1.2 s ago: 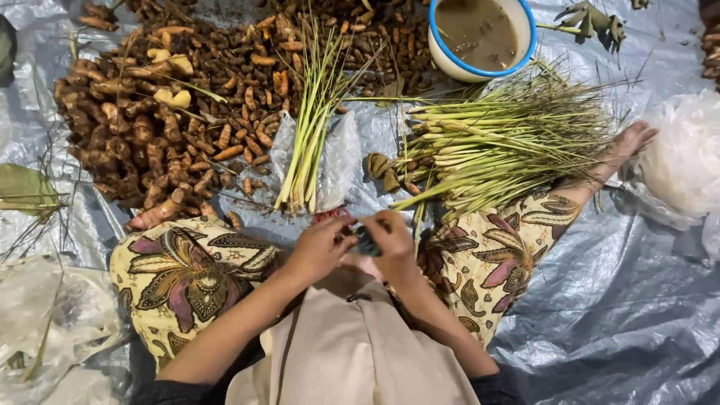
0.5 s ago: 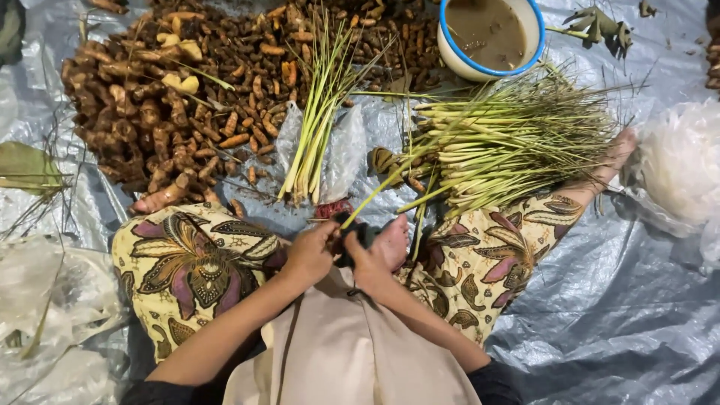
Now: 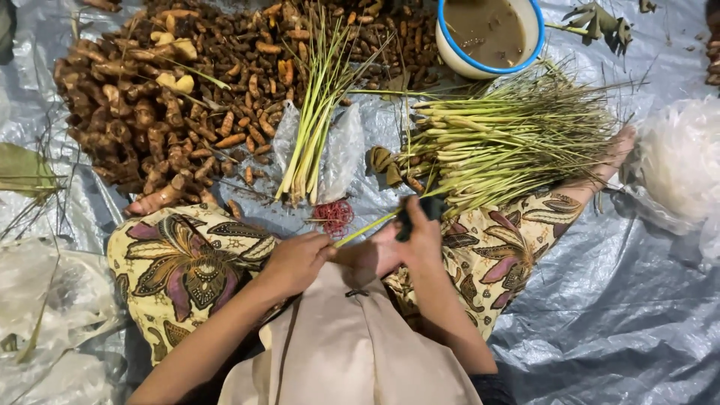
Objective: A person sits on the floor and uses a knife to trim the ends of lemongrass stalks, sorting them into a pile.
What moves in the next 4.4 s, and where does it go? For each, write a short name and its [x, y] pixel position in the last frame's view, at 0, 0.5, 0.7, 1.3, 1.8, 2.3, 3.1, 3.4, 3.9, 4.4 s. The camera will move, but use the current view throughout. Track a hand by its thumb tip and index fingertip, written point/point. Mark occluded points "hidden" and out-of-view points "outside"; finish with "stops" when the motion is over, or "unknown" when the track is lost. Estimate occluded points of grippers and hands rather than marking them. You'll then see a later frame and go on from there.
single lemongrass stalk: [394, 215] [391, 213] [388, 193] [406, 205] [391, 226] [388, 197] [396, 224] [388, 231] [370, 173] [396, 192]
dark green scouring cloth: [419, 213] [468, 211] [426, 207] [367, 235] [446, 210] [417, 216] [436, 204] [462, 198] [454, 204] [366, 222]
left hand: [332, 246]/[332, 249] [304, 255]/[308, 267] [324, 242]/[327, 260] [342, 236]/[344, 249] [314, 255]/[302, 275] [328, 239]/[322, 256] [330, 255]/[318, 279] [314, 263]/[301, 285] [323, 237]/[319, 254] [340, 239]/[336, 242]
right hand: [410, 195]/[410, 201] [486, 193]/[472, 194] [454, 196]/[426, 189] [346, 233]/[360, 235] [452, 190]/[447, 197] [448, 193]/[407, 199] [441, 188]/[432, 194] [477, 181]/[464, 185] [475, 191]/[457, 181] [351, 219]/[359, 223]

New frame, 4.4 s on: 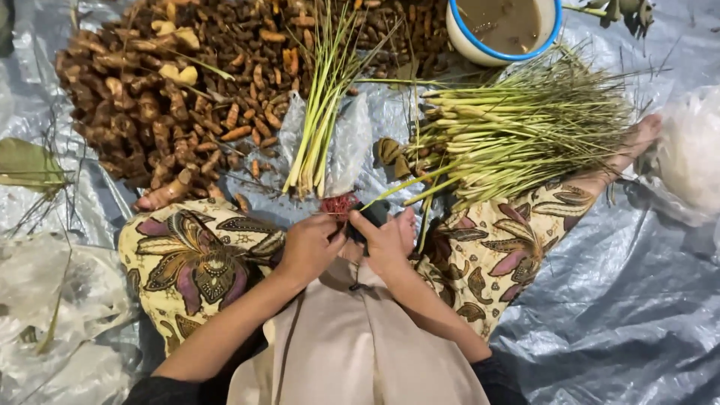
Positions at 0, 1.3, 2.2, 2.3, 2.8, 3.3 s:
single lemongrass stalk: [401, 187] [413, 194] [360, 153] [374, 174] [398, 216] [402, 217]
dark green scouring cloth: [369, 218] [395, 209] [458, 198] [417, 207] [428, 203] [463, 198]
left hand: [343, 236]/[339, 239] [348, 250]/[340, 243] [303, 238]/[307, 236] [322, 234]/[327, 233] [335, 260]/[338, 274] [334, 264]/[336, 256]
right hand: [354, 215]/[362, 219] [377, 210]/[393, 209] [478, 194]/[461, 188] [408, 206]/[414, 203] [408, 192]/[411, 198] [486, 189]/[455, 175]

